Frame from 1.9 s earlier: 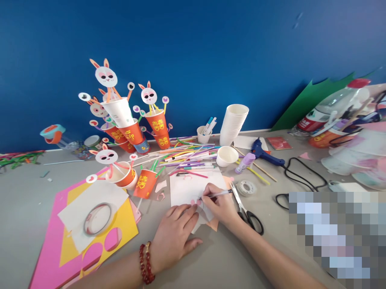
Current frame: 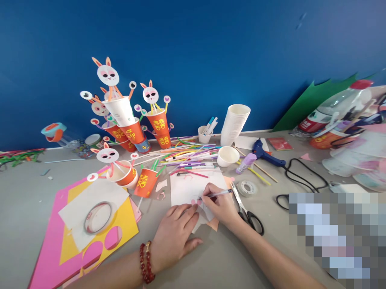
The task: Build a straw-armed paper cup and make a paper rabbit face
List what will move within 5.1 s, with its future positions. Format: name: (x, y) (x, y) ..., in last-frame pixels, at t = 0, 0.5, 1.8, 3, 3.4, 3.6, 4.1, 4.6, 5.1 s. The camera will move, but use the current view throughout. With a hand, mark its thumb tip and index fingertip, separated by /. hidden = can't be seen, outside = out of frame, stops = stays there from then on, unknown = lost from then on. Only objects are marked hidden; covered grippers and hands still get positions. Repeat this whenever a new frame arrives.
black gel pen with clear barrel: (216, 194) (216, 194) (217, 194) (278, 217) (273, 202) (271, 200) (258, 193) (237, 200) (246, 200)
black pen cap: (183, 173) (183, 173) (183, 173) (183, 173) (183, 173) (183, 173) (183, 173) (185, 173) (205, 191)
left hand: (204, 242)/(201, 215) (203, 242)/(201, 215) (202, 243)/(202, 216) (192, 214)/(193, 199) (192, 215)/(193, 200) (190, 214)/(192, 199) (164, 174)/(167, 175) (182, 176)/(185, 174) (202, 195)/(205, 194)
right hand: (205, 197)/(205, 200) (205, 196)/(205, 199) (204, 194)/(204, 197) (293, 222)/(267, 199) (281, 199)/(259, 187) (265, 195)/(256, 186) (244, 192)/(240, 193) (227, 199)/(224, 200) (241, 199)/(233, 198)

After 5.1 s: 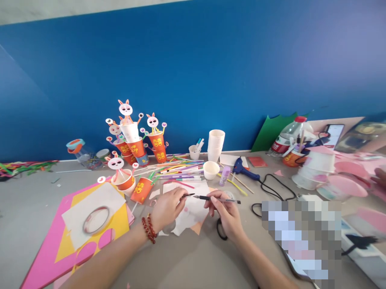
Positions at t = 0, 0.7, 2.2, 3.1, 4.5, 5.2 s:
black gel pen with clear barrel: (217, 199) (219, 205) (187, 188) (185, 191) stops
black pen cap: (189, 195) (198, 209) (175, 189) (170, 187) stops
left hand: (186, 198)/(189, 197) (192, 211)/(197, 215) (172, 191)/(175, 189) (184, 219)/(184, 205) (176, 193)/(179, 188) (175, 184)/(179, 184)
right hand: (212, 196)/(209, 198) (211, 201)/(209, 207) (212, 193)/(208, 190) (203, 202)/(200, 202) (196, 208)/(195, 212) (198, 209)/(195, 212)

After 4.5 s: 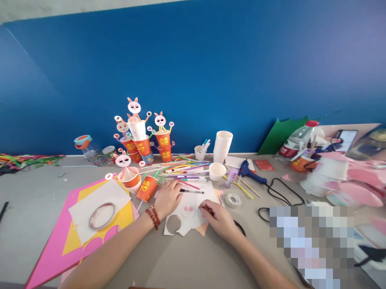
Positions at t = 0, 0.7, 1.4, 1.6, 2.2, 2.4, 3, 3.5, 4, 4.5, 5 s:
left hand: (182, 193)/(184, 188) (181, 184)/(184, 184) (185, 193)/(190, 192) (185, 204)/(188, 197) (189, 217)/(189, 205) (189, 217)/(188, 205) (190, 218)/(188, 206) (190, 218)/(188, 207) (189, 216)/(188, 206) (177, 194)/(180, 193) (179, 175)/(181, 175)

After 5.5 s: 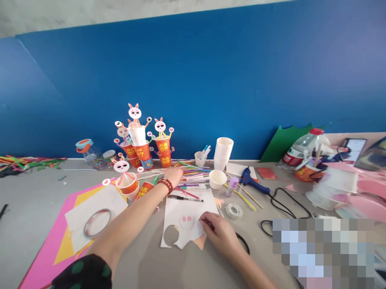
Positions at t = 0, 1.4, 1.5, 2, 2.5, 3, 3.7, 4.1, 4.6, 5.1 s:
white marker with black tip: hidden (275, 228) (286, 228) (208, 220) (202, 214) (199, 216) stops
small white marker cap: hidden (172, 256) (170, 232) (164, 211) (160, 196) stops
left hand: (182, 178)/(180, 173) (173, 245)/(166, 274) (171, 234)/(166, 252) (177, 234)/(182, 226) stops
right hand: (204, 221)/(201, 226) (265, 216)/(248, 235) (264, 209)/(254, 222) (195, 219)/(197, 218) (191, 215)/(192, 219) (189, 216)/(190, 222) stops

